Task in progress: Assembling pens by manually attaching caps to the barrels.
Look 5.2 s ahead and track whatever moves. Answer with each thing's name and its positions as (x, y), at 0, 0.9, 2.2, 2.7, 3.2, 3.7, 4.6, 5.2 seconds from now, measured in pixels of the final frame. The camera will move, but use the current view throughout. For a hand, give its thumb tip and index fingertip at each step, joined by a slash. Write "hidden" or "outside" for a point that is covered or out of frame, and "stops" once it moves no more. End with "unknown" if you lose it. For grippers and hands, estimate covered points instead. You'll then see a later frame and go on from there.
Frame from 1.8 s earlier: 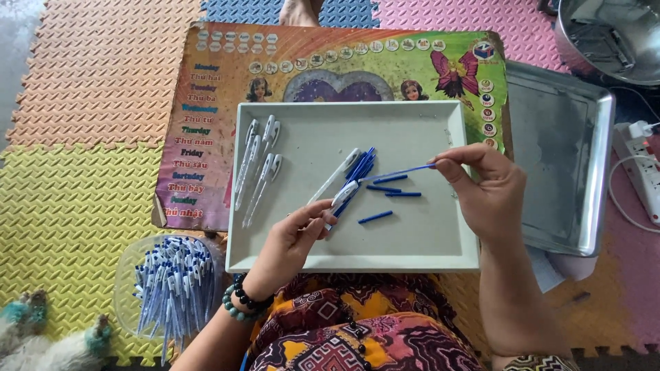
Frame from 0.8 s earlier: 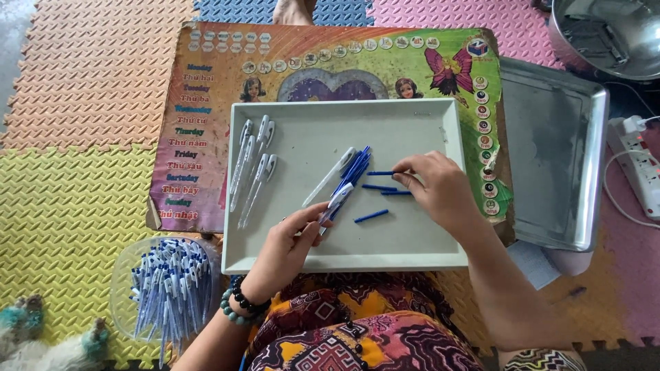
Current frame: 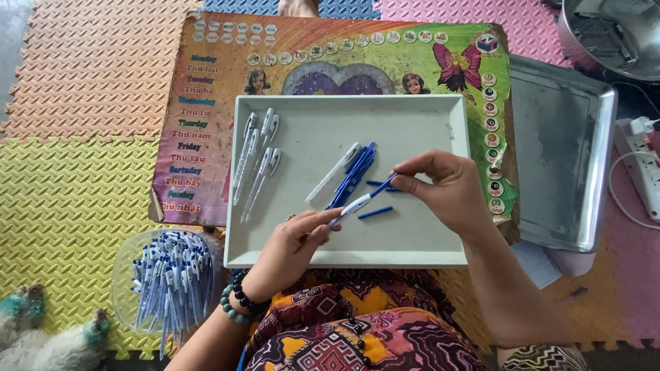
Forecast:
white pen barrel: (345, 211) (350, 214) (209, 260) hidden hidden hidden hidden hidden
white pen barrel: (258, 179) (258, 179) (258, 179) (258, 179) (258, 179) (308, 200) (344, 216) (322, 211)
left hand: (325, 226)/(343, 206) (330, 235)/(345, 212) (216, 280)/(204, 282) (177, 300)/(172, 303) (226, 198)/(227, 193) (302, 220)/(307, 207) (332, 235)/(338, 220) (315, 231)/(321, 209)
right hand: (391, 183)/(397, 170) (389, 183)/(391, 174) (459, 164)/(460, 158) (441, 183)/(443, 181) (432, 169)/(428, 160) (409, 175)/(416, 166) (361, 196)/(362, 189) (376, 159)/(379, 152)

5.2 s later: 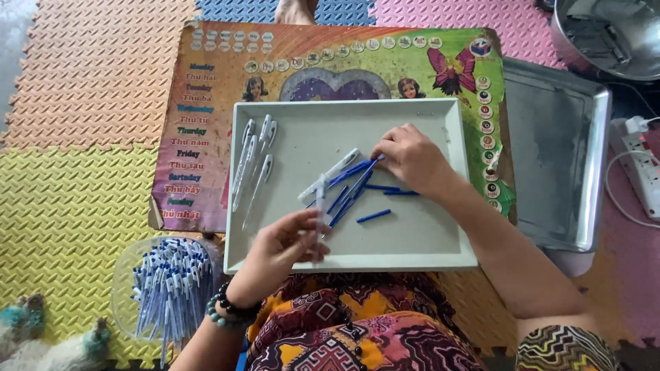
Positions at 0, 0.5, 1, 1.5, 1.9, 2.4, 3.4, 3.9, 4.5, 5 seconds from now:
white pen barrel: (320, 214) (311, 205) (316, 205) (311, 207) (316, 209) (336, 208) (332, 206) (341, 210) (344, 215) (336, 212)
thin blue ink refill: hidden hidden (348, 179) (363, 174) (364, 175) (368, 178) hidden hidden hidden hidden
short blue pen plunger: (383, 188) (383, 188) (383, 188) (383, 188) (383, 188) (383, 188) (389, 170) (391, 173) (379, 178) (374, 189)
left hand: (313, 235)/(320, 213) (310, 225)/(308, 203) (309, 227)/(310, 205) (304, 225)/(309, 204) (303, 226)/(311, 207) (318, 229)/(328, 211) (322, 225)/(329, 204) (329, 232)/(337, 210) (330, 233)/(340, 214) (315, 226)/(325, 212)
right hand: (374, 162)/(377, 155) (385, 167)/(382, 152) (378, 169)/(377, 165) (401, 162)/(397, 159) (397, 163)/(394, 162) (399, 151)/(396, 152) (395, 174)/(397, 168) (390, 174)/(393, 152) (384, 182)/(391, 161) (387, 186)/(382, 177)

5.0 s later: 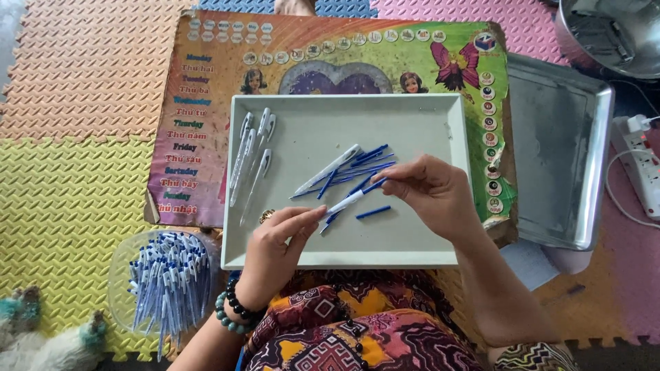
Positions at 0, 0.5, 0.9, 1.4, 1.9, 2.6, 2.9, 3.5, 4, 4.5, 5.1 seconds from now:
white pen barrel: (335, 208) (334, 215) (338, 219) (338, 220) (339, 222) (214, 281) hidden hidden hidden hidden hidden
white pen barrel: (326, 171) (326, 171) (326, 171) (326, 171) (326, 171) (326, 171) (326, 171) (324, 173) (345, 191) (346, 203) (311, 191)
left hand: (314, 223)/(325, 208) (315, 227)/(326, 213) (319, 233)/(329, 222) (318, 237)/(327, 225) (318, 237)/(325, 227) (221, 304)/(201, 307) (183, 304)/(180, 300) (308, 185)/(314, 176) (325, 210)/(336, 198) (323, 222)/(335, 207) (304, 219)/(313, 201)
right hand: (387, 183)/(382, 173) (377, 191)/(375, 186) (370, 197)/(366, 194) (370, 196)/(368, 199) (368, 195)/(370, 205) (427, 160)/(427, 157) (428, 182)/(418, 172) (409, 177)/(403, 167) (398, 176)/(408, 163) (375, 187)/(377, 177) (390, 170)/(394, 166)

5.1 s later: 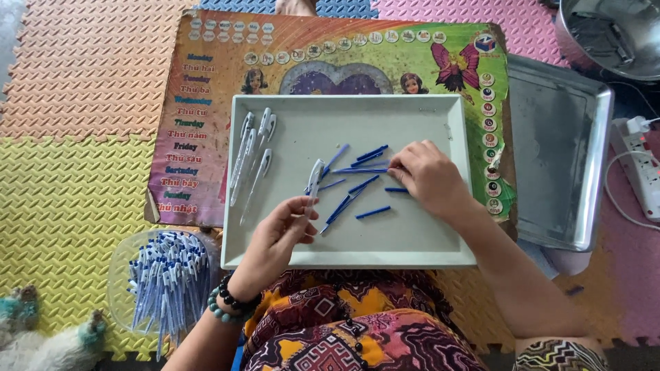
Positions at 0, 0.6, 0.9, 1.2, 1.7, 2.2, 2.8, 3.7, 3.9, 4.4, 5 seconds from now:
white pen barrel: (310, 191) (307, 193) (311, 196) (313, 196) (334, 207) (340, 206) (324, 199) (336, 209) (342, 209) stops
thin blue ink refill: (361, 170) (379, 162) (369, 173) (370, 174) (374, 176) hidden hidden hidden hidden hidden hidden
short blue pen plunger: (400, 190) (400, 190) (400, 190) (400, 190) (400, 190) (400, 190) (400, 190) (379, 188) (379, 187) (378, 183) (376, 188)
left hand: (304, 219)/(313, 201) (286, 219)/(302, 193) (291, 220)/(307, 195) (292, 219)/(309, 197) (309, 230)/(326, 207) (320, 230)/(336, 204) (309, 228)/(319, 200) (312, 230)/(329, 206) (315, 232)/(332, 208) stops
right hand: (390, 171)/(393, 167) (402, 170)/(402, 166) (400, 174)/(398, 171) (405, 174)/(403, 171) (399, 159)/(396, 156) (395, 180)/(393, 174) (442, 173)/(444, 169) (392, 187)/(387, 184) (387, 182)/(389, 170) (390, 179)/(391, 169) (382, 192)/(375, 181)

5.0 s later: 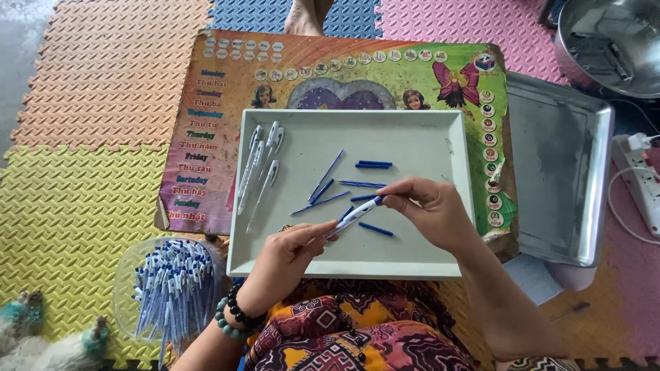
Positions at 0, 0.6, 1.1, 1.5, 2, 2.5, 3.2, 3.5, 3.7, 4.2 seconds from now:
white pen barrel: (348, 220) (349, 221) (250, 252) hidden hidden hidden hidden hidden hidden hidden
white pen barrel: (263, 195) (263, 195) (263, 195) (263, 195) (263, 195) (302, 201) (344, 225) (343, 227) (330, 223) (312, 212)
left hand: (322, 243)/(337, 221) (324, 242)/(338, 225) (252, 292)/(260, 281) (187, 309)/(183, 304) (231, 200)/(232, 191) (300, 215)/(301, 203) (336, 237)/(342, 225) (335, 238)/(343, 226) (325, 232)/(334, 218) (308, 223)/(312, 211)
right hand: (386, 202)/(379, 192) (380, 200)/(374, 194) (412, 187)/(408, 175) (441, 161)/(445, 155) (439, 186)/(442, 181) (413, 188)/(413, 178) (366, 208)/(370, 198) (363, 211)/(365, 203) (385, 189)/(379, 185) (396, 187)/(396, 183)

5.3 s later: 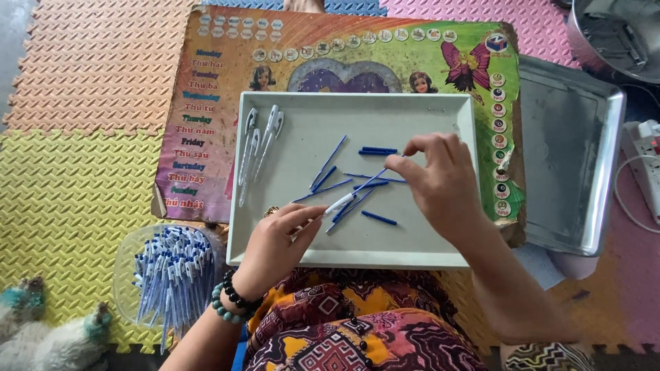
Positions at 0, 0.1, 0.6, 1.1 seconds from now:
short blue pen plunger: (379, 218) (379, 218) (383, 208) (369, 200)
right hand: (400, 160)/(392, 162) (388, 168)/(384, 168) (385, 211)/(384, 204) (377, 203)/(371, 192)

